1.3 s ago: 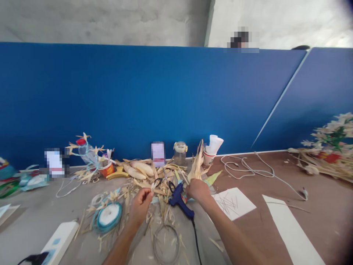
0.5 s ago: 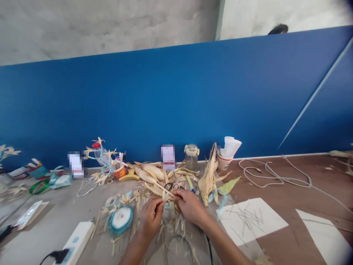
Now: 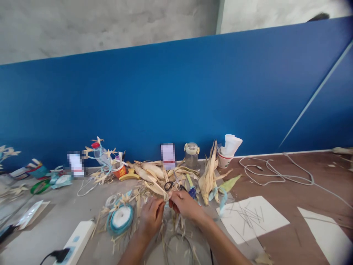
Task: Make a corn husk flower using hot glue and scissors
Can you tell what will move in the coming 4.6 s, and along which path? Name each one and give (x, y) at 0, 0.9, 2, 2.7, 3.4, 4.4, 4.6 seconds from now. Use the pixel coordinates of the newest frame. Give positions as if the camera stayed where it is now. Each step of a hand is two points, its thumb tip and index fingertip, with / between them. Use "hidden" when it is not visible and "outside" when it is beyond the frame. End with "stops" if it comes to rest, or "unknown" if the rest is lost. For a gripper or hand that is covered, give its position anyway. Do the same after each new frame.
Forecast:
small corn husk flower on wire stem: (167, 198) (167, 199) (172, 204) (163, 200) (164, 196) (167, 197) (168, 198)
thin wooden stick: (164, 193) (164, 196) (174, 202) (187, 188) (174, 195) (178, 192) (178, 190)
right hand: (169, 193)/(172, 207) (169, 195)/(172, 211) (171, 198)/(177, 210) (184, 177)/(181, 188) (167, 200)/(166, 201) (174, 190)/(173, 194) (173, 190)/(175, 198)

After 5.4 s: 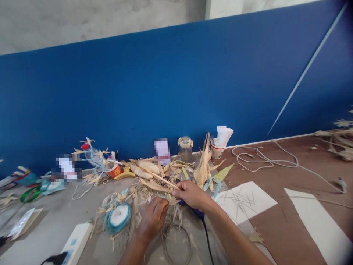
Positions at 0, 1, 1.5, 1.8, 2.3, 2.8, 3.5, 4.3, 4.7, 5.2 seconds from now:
small corn husk flower on wire stem: (169, 200) (168, 197) (168, 197) (163, 193) (165, 192) (163, 191) (164, 193) (164, 198) (165, 198) (166, 201)
thin wooden stick: (174, 186) (174, 187) (174, 187) (178, 184) (172, 189) (172, 187) (171, 187) (171, 187) (173, 186) (167, 197)
left hand: (166, 205)/(169, 205) (164, 201)/(166, 203) (164, 203)/(167, 204) (160, 198)/(162, 198) (163, 197)/(165, 196) (165, 194)/(164, 197) (164, 195)/(166, 198) (166, 202)/(162, 205) (166, 204)/(161, 205) (168, 208)/(164, 209)
right hand: (174, 194)/(180, 198) (171, 193)/(177, 197) (170, 191)/(177, 197) (171, 181)/(171, 187) (164, 193)/(168, 194) (168, 192)/(168, 190) (163, 192)/(167, 193) (177, 187)/(180, 197) (179, 187)/(169, 186) (171, 193)/(175, 206)

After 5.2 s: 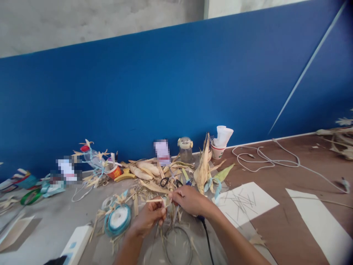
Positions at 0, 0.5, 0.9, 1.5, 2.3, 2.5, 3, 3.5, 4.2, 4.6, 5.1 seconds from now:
small corn husk flower on wire stem: (166, 202) (166, 205) (166, 209) (169, 216) (160, 204) (153, 196) (153, 190) (151, 191) (165, 195) (165, 195) (152, 189)
thin wooden stick: (167, 199) (166, 202) (164, 206) (166, 218) (186, 193) (175, 193) (162, 235) (160, 228) stops
left hand: (167, 210)/(163, 211) (167, 211)/(164, 211) (167, 214)/(164, 212) (167, 225)/(163, 221) (161, 210)/(159, 212) (155, 201)/(153, 204) (155, 194)/(152, 197) (154, 189)/(153, 195) (166, 200)/(163, 203) (165, 199)/(162, 203) (154, 190)/(153, 195)
right hand: (171, 194)/(175, 208) (171, 199)/(171, 208) (167, 204)/(173, 216) (165, 210)/(177, 225) (179, 175)/(178, 192) (170, 191)/(169, 191) (164, 205)/(160, 201) (172, 194)/(167, 196) (165, 192)/(170, 196) (170, 188)/(174, 191) (179, 181)/(178, 186)

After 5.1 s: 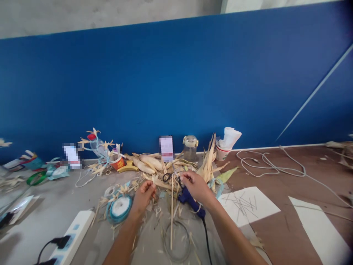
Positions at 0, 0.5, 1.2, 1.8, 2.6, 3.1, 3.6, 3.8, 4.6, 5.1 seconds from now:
small corn husk flower on wire stem: (154, 183) (153, 184) (152, 185) (150, 185) (160, 188) (165, 191) (165, 192) (164, 192) (158, 187) (153, 184)
left hand: (156, 184)/(154, 188) (154, 184)/(153, 190) (153, 185)/(152, 189) (151, 186)/(150, 190) (161, 188)/(164, 190) (168, 193)/(166, 199) (168, 195)/(165, 197) (164, 188)/(161, 191) (158, 185)/(158, 189) (152, 182)/(152, 186)
right hand: (182, 177)/(180, 182) (167, 200)/(169, 196) (163, 201)/(166, 197) (158, 209)/(153, 205) (163, 204)/(161, 184) (166, 187)/(167, 186) (173, 179)/(173, 180) (166, 189)/(166, 189) (175, 185)/(172, 184) (169, 181)/(166, 179)

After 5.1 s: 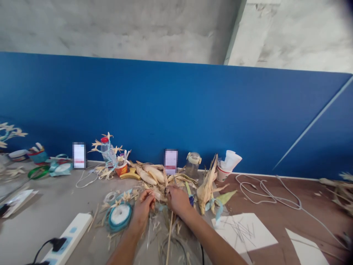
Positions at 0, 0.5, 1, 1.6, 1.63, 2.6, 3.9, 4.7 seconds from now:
small corn husk flower on wire stem: (156, 194) (157, 195) (161, 202) (159, 202) (158, 202) (157, 196) stops
black-handled scissors: (169, 190) (177, 183) (180, 184) (171, 201) (171, 201) (169, 202) (160, 207) (159, 207)
left hand: (156, 193)/(154, 196) (157, 192)/(155, 197) (161, 197)/(159, 201) (159, 197)/(157, 201) (158, 196)/(156, 200) (155, 191)/(153, 193) stops
right hand: (170, 194)/(167, 192) (177, 185)/(175, 185) (190, 187)/(189, 186) (177, 197)/(177, 192) (178, 197)/(180, 190) (166, 199)/(164, 193) (162, 219)/(160, 209) (161, 219)/(159, 210)

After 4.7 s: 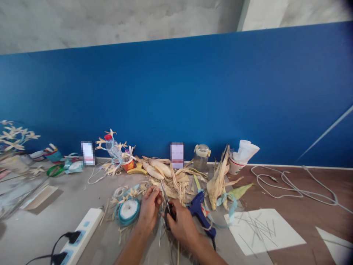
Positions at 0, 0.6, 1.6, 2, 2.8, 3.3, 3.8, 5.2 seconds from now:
small corn husk flower on wire stem: (161, 191) (163, 192) (171, 201) (175, 200) (176, 202) (173, 200) (164, 191) (163, 193)
black-handled scissors: (167, 202) (170, 203) (181, 193) (185, 193) (187, 192) (186, 193) (171, 202) (167, 205)
left hand: (161, 188)/(159, 191) (161, 188)/(159, 192) (170, 192)/(170, 200) (175, 197)/(174, 202) (178, 201)/(175, 209) (174, 196)/(171, 201) (162, 187)/(159, 190) (163, 187)/(160, 192)
right hand: (169, 214)/(167, 205) (168, 208)/(169, 200) (169, 203)/(176, 194) (173, 197)/(181, 190) (178, 194)/(183, 190) (177, 194)/(183, 189) (167, 213)/(165, 199) (166, 216)/(163, 206)

